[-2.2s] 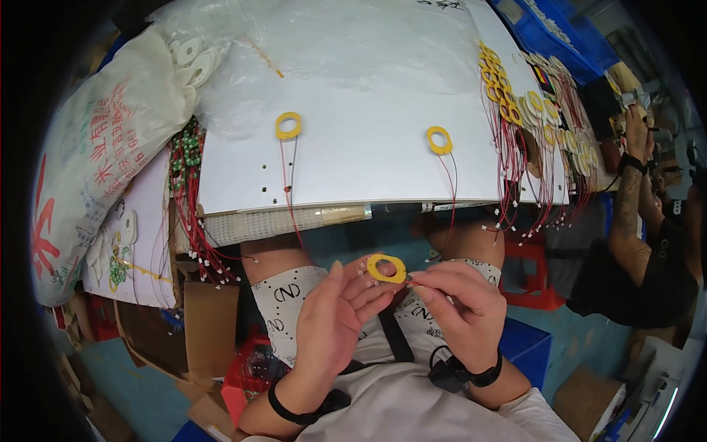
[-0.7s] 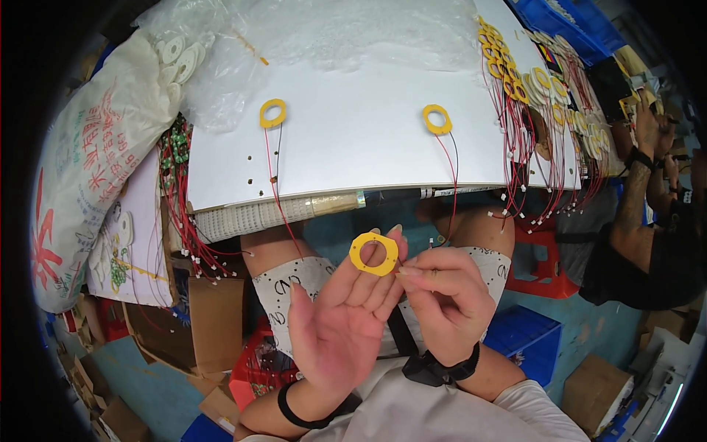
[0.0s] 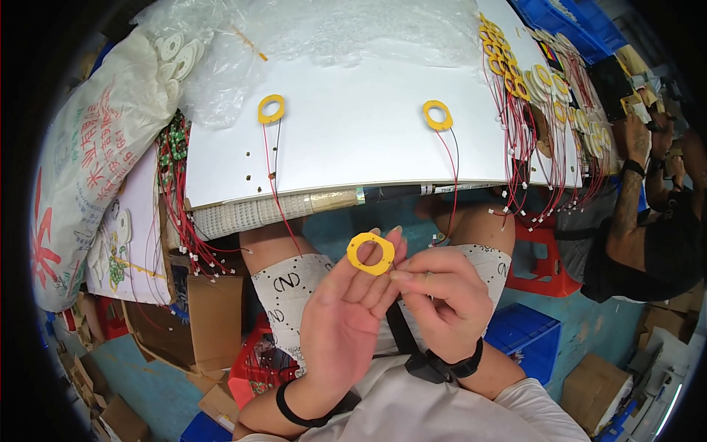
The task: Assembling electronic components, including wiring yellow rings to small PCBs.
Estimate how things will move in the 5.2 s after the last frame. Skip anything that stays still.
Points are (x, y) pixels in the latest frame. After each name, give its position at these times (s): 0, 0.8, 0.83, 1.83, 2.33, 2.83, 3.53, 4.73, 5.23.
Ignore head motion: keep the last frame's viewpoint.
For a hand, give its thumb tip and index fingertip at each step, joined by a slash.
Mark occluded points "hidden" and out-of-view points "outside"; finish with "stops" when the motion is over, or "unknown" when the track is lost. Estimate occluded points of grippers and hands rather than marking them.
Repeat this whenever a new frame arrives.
yellow ring with red and black wires: (370, 253) (371, 258) (373, 258) (410, 262) (401, 271) (399, 273) (391, 279) (384, 261) (353, 119)
left hand: (305, 273)/(373, 233) (366, 269)/(376, 239) (367, 269)/(376, 239) (394, 290)/(400, 254) (391, 289)/(396, 254) (392, 293)/(398, 258) (391, 290)/(395, 265) (381, 252)/(379, 249) (354, 105)/(351, 110)
right hand: (404, 285)/(402, 275) (396, 293)/(396, 280) (397, 293)/(396, 281) (423, 263)/(423, 258) (412, 270)/(417, 272) (408, 274)/(416, 273) (416, 277)/(408, 273) (414, 288)/(406, 261) (380, 301)/(367, 259)

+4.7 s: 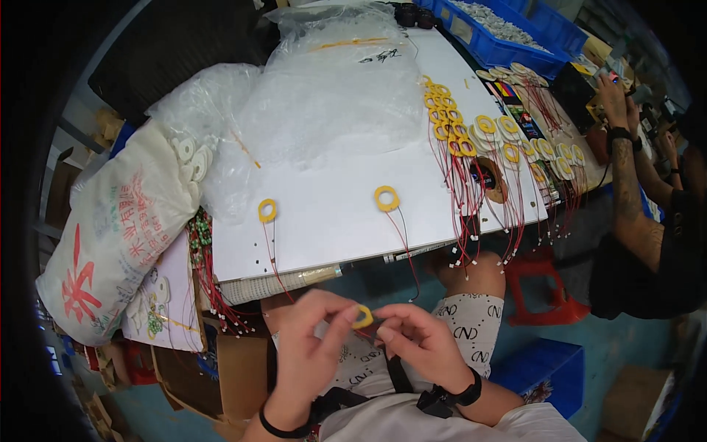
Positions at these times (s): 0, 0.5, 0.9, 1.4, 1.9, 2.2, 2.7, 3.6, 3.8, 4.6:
yellow ring with red and black wires: (360, 316) (333, 208) (323, 205) (323, 199) (314, 204) (325, 201) (337, 200) stops
left hand: (349, 309)/(349, 307) (329, 198)/(328, 202) (317, 195)/(313, 196) (313, 192)/(309, 188) (310, 193)/(305, 189) (325, 190)/(319, 185) (329, 339)/(327, 337) (410, 309)/(419, 325) (404, 312)/(410, 323) (409, 311)/(407, 313)
right hand: (386, 336)/(379, 315) (368, 349)/(357, 316) (381, 347)/(366, 346) (389, 331)/(374, 333) (388, 333)/(373, 334) (394, 333)/(380, 334) (390, 330)/(377, 331) (389, 274)/(384, 277) (390, 282)/(387, 286) (403, 277)/(400, 277)

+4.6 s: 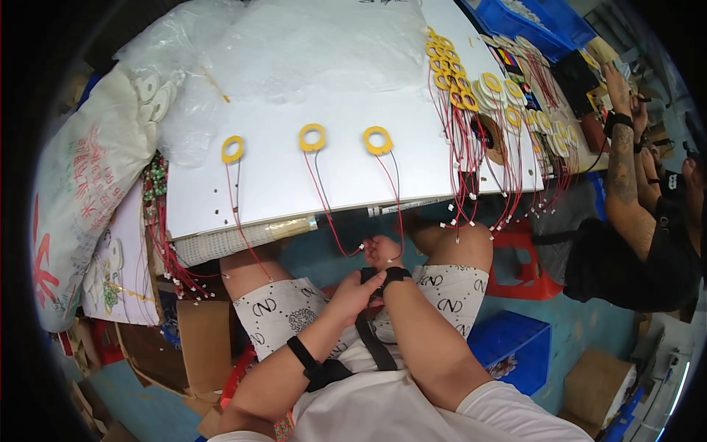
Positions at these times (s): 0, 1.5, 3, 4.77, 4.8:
yellow ring with red and black wires: (378, 140) (378, 140) (378, 140) (357, 153) (361, 154)
left hand: (382, 272)/(378, 274) (390, 284)/(389, 280) (172, 112)/(154, 112) (323, 321)/(325, 308) (326, 320)/(329, 308)
right hand: (372, 235)/(368, 235) (375, 235)/(372, 239) (389, 264)/(382, 263) (370, 154)/(385, 151) (370, 156)/(384, 152)

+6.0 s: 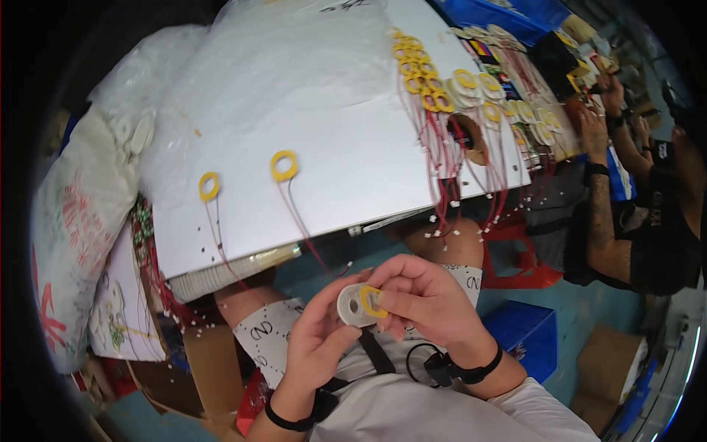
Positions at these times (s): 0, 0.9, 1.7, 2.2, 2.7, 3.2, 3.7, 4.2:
yellow ring with red and black wires: (374, 302) (386, 312) (316, 322) (318, 320) (336, 327) (354, 333) (327, 323) (337, 328)
white plastic disc: (356, 305) (351, 320) (338, 322) (344, 323) (342, 325) (364, 330) (377, 327) (400, 332)
left hand: (362, 332)/(353, 279) (358, 344)/(348, 290) (332, 329)/(341, 305) (334, 324)/(344, 315) (335, 328)/(344, 326) (356, 329)/(355, 330) (381, 321)/(376, 327) (401, 324)/(399, 331)
right hand: (382, 292)/(371, 282) (367, 311)/(361, 300) (345, 326)/(350, 303) (354, 334)/(359, 323) (349, 340)/(352, 331) (369, 333)/(363, 324) (383, 328)/(380, 323) (408, 329)/(404, 325)

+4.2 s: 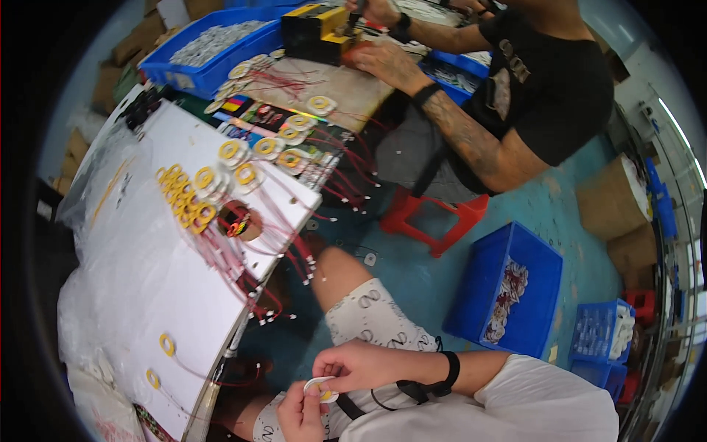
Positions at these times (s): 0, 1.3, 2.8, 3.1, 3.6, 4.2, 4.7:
yellow ring with red and black wires: (325, 392) (321, 400) (343, 386) (374, 339) (363, 305) (323, 292) (335, 230)
white plastic disc: (321, 390) (318, 397) (339, 383) (374, 339) (362, 307) (322, 296) (335, 235)
left hand: (314, 386)/(324, 388) (321, 394)/(328, 399) (333, 384)/(345, 380) (342, 385)/(342, 369) (305, 382)/(312, 388) (296, 375)/(309, 386) (297, 374)/(307, 379)
right hand: (323, 386)/(324, 382) (341, 398)/(340, 388) (340, 383)/(339, 377) (375, 336)/(370, 330) (361, 302)/(353, 294) (315, 292)/(309, 285) (333, 225)/(332, 221)

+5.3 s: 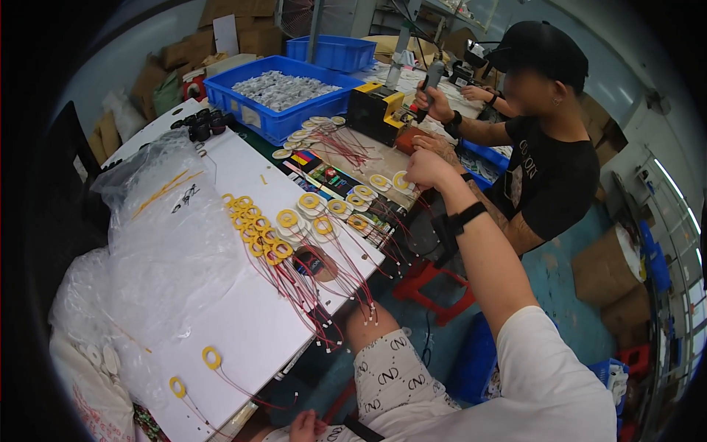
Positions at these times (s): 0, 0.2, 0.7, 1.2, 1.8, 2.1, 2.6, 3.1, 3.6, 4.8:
yellow ring with red and black wires: (403, 180) (398, 170) (389, 173) (389, 172) (389, 172) (389, 172) (389, 172) hidden hidden hidden
white plastic disc: (403, 182) (398, 172) (389, 174) (389, 173) (389, 173) (389, 173) (389, 173) hidden hidden hidden
left hand: (312, 414)/(319, 417) (310, 414)/(318, 418) (309, 412)/(320, 421) (309, 413)/(317, 419) (303, 409)/(307, 416) (303, 403)/(306, 409) (299, 404)/(302, 410) (261, 399)/(246, 397) (386, 337)/(397, 319) (393, 336)/(398, 326)
right hand: (405, 180)/(410, 179) (398, 170)/(406, 167) (393, 170)/(397, 167) (408, 157)/(409, 155) (447, 376)/(446, 381) (427, 400)/(427, 401) (424, 410)/(422, 411) (405, 403)/(402, 406) (395, 392)/(396, 397) (410, 363)/(406, 363)

